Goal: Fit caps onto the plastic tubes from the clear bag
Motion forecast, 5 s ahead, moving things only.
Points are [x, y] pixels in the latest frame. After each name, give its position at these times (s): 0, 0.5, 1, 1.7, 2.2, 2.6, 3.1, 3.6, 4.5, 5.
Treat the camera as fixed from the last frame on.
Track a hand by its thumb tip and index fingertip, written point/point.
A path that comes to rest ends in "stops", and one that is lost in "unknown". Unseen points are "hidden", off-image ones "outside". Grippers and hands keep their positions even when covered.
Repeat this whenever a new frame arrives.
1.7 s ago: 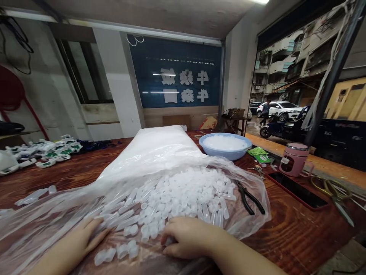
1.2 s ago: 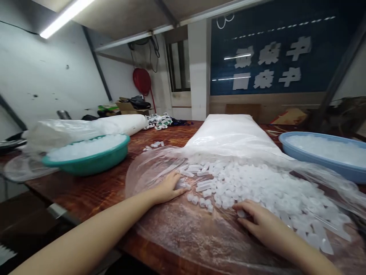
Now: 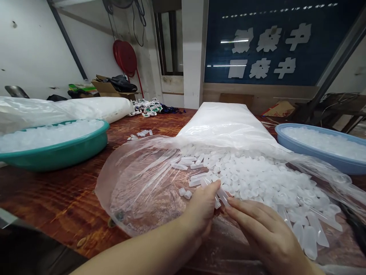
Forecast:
bunch of translucent plastic tubes: [220, 196] [223, 189] [225, 193] hidden hidden hidden hidden hidden hidden hidden
bunch of translucent plastic tubes: hidden hidden hidden hidden hidden [234, 190] [228, 189] [231, 191] outside hidden
left hand: [219, 179]/[223, 190] [222, 179]/[220, 192] [231, 186]/[222, 187] unknown
right hand: [241, 219]/[226, 208] [240, 195]/[241, 196] [240, 189]/[247, 216] [248, 194]/[249, 206] [240, 206]/[234, 198] [244, 201]/[240, 188] [239, 198]/[243, 200] [248, 189]/[249, 214] [239, 200]/[231, 198] [237, 201]/[234, 197]

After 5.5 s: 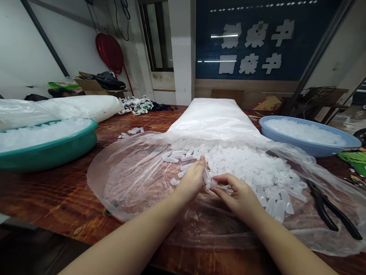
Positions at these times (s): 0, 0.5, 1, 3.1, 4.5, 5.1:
translucent plastic tube: [206, 176] [213, 173] [215, 175] hidden hidden hidden
bunch of translucent plastic tubes: hidden hidden hidden hidden [204, 184] [195, 188]
left hand: [207, 154]/[208, 167] [211, 162]/[206, 170] [213, 164]/[209, 173] outside [194, 189]/[206, 179] [200, 197]/[198, 205]
right hand: [214, 187]/[213, 181] [223, 181]/[221, 173] [220, 177]/[219, 174] [188, 192]/[183, 194] [213, 181]/[208, 175] [215, 199]/[200, 192]

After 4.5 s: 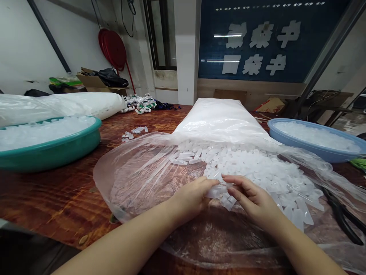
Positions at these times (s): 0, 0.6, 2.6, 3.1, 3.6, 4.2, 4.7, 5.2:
bunch of translucent plastic tubes: [218, 190] [212, 196] hidden hidden hidden hidden hidden hidden
translucent plastic tube: hidden hidden hidden [223, 193] [222, 201] [220, 197] hidden hidden
left hand: [207, 196]/[219, 184] [220, 207]/[216, 214] [266, 272]/[253, 260] [219, 200]/[214, 200] [215, 206]/[214, 205] [212, 203]/[212, 201] [211, 182]/[210, 184] [231, 170]/[226, 167]
right hand: [229, 188]/[223, 181] [235, 209]/[221, 202] [234, 215]/[228, 207] [232, 194]/[227, 186] [228, 192]/[232, 211] [225, 189]/[228, 208] [231, 181]/[230, 187] [234, 202]/[225, 192]

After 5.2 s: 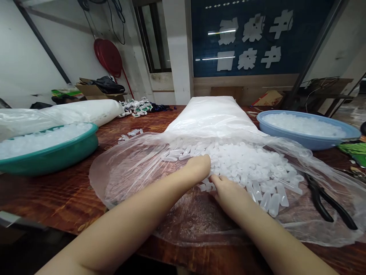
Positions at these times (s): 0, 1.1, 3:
left hand: [214, 163]/[211, 161] [200, 158]/[199, 169] outside/[216, 266]
right hand: [215, 192]/[209, 183] [209, 178]/[203, 167] [208, 189]/[208, 190]

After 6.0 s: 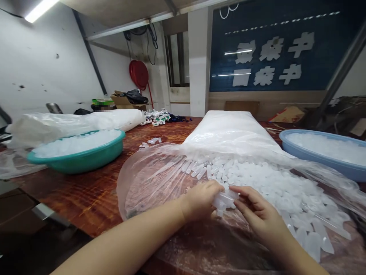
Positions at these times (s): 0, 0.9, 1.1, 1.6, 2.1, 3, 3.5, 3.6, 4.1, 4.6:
bunch of translucent plastic tubes: [224, 201] [220, 205] [220, 203] [220, 204] [223, 202] [216, 213] hidden hidden hidden hidden
right hand: [235, 199]/[228, 190] [234, 204]/[225, 195] [234, 200]/[228, 194] [233, 200]/[225, 193] [233, 192]/[230, 195] [225, 253]/[220, 259] [220, 214]/[221, 209] [220, 216]/[220, 214] [227, 199]/[230, 195] [227, 195]/[231, 195]

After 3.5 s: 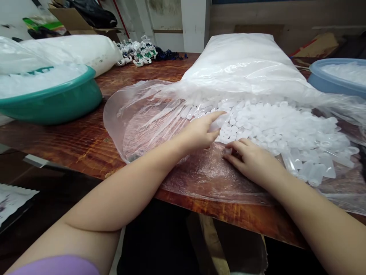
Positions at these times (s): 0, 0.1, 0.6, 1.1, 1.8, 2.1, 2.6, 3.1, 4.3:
bunch of translucent plastic tubes: [218, 122] [213, 119] [221, 124] [221, 124] [243, 155] outside [251, 231] [230, 130] [233, 126]
left hand: [216, 131]/[222, 115] [221, 124]/[219, 113] [228, 116]/[222, 122] [231, 118]/[225, 119] [252, 162]/[250, 161] outside/[250, 266] [305, 268]/[279, 245] [249, 120]/[238, 120] [252, 117]/[240, 126]
right hand: [226, 154]/[226, 150] [225, 156]/[225, 154] [240, 139]/[244, 134] [242, 134]/[244, 134] [243, 134]/[237, 141] [231, 145]/[231, 140] [250, 135]/[242, 126] [253, 133]/[252, 125] [249, 130]/[249, 135]

